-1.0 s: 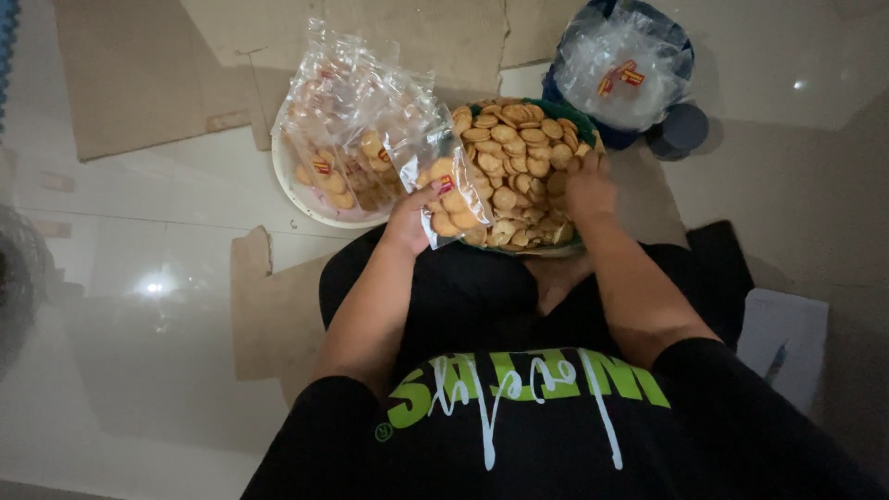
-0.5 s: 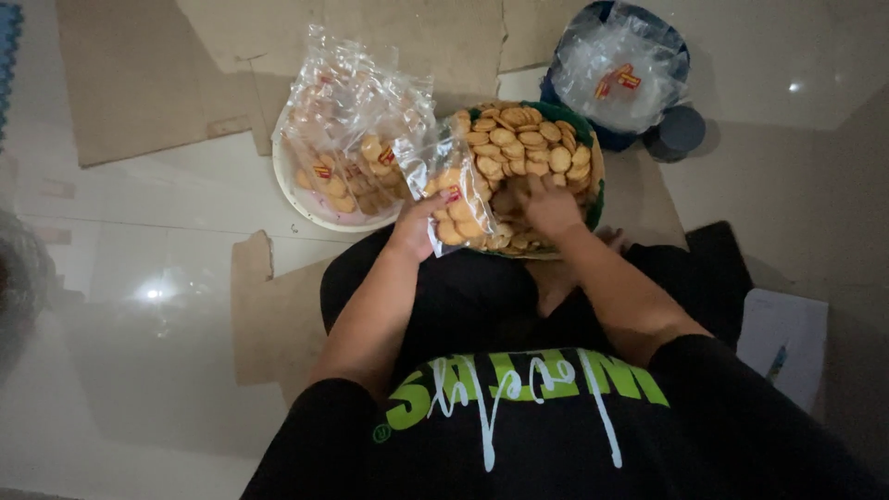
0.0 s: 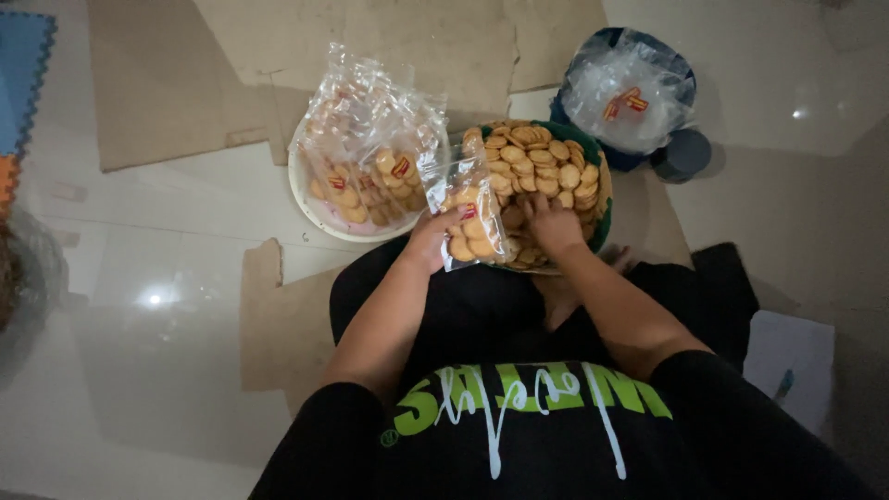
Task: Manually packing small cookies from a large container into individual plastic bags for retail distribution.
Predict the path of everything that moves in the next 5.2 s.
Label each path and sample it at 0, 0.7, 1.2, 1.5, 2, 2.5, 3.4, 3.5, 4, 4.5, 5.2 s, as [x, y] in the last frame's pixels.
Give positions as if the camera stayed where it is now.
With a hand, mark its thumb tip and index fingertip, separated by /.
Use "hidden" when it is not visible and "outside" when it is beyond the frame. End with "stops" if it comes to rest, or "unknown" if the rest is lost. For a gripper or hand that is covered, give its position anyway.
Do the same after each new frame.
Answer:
clear plastic bag of cookies with red label: [468, 217] [460, 211] [460, 209] [466, 214] [479, 221] [485, 226] [487, 231] [488, 233] [491, 233] [493, 234] [501, 233]
small round cookie: hidden hidden [545, 198] [558, 182] [534, 142] [497, 146] [503, 187] [504, 189] [500, 204] stops
left hand: [468, 208]/[464, 202] [451, 197]/[455, 201] [459, 204]/[457, 203] [469, 210]/[462, 192] [490, 232]/[484, 200] [499, 236]/[496, 202] [501, 242]/[497, 207] [502, 244]/[496, 212] [503, 244]/[498, 217] [502, 243]/[501, 213] [502, 220]/[504, 208]
right hand: [536, 216]/[527, 202] [548, 208]/[553, 195] [556, 200]/[561, 193] [564, 186]/[571, 177] [537, 142]/[541, 122] [498, 149]/[502, 133] [505, 188]/[502, 180] [513, 194]/[506, 176] [509, 202]/[506, 190] [509, 204]/[508, 183] [515, 204]/[515, 180]

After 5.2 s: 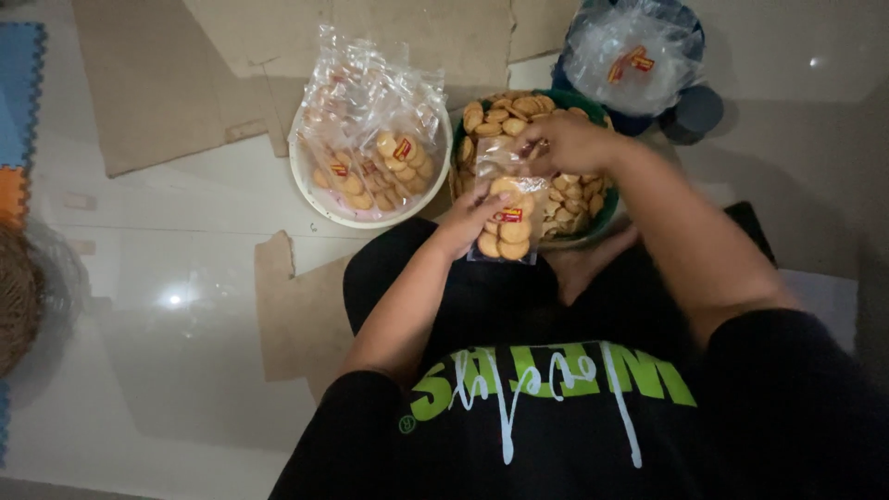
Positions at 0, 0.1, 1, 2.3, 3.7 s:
clear plastic bag of cookies with red label: [508, 212] [511, 211] [520, 220] [532, 220] [407, 151]
small round cookie: [506, 189] [505, 189] [514, 200] [528, 202] [396, 139]
left hand: [509, 199]/[510, 187] [508, 196]/[509, 185] [491, 164]/[504, 174] [505, 172]/[515, 182] [362, 138]/[363, 131]
right hand: [521, 182]/[520, 158] [513, 164]/[520, 124] [528, 169]/[528, 166] [549, 155]/[553, 163] [595, 140]/[597, 137]

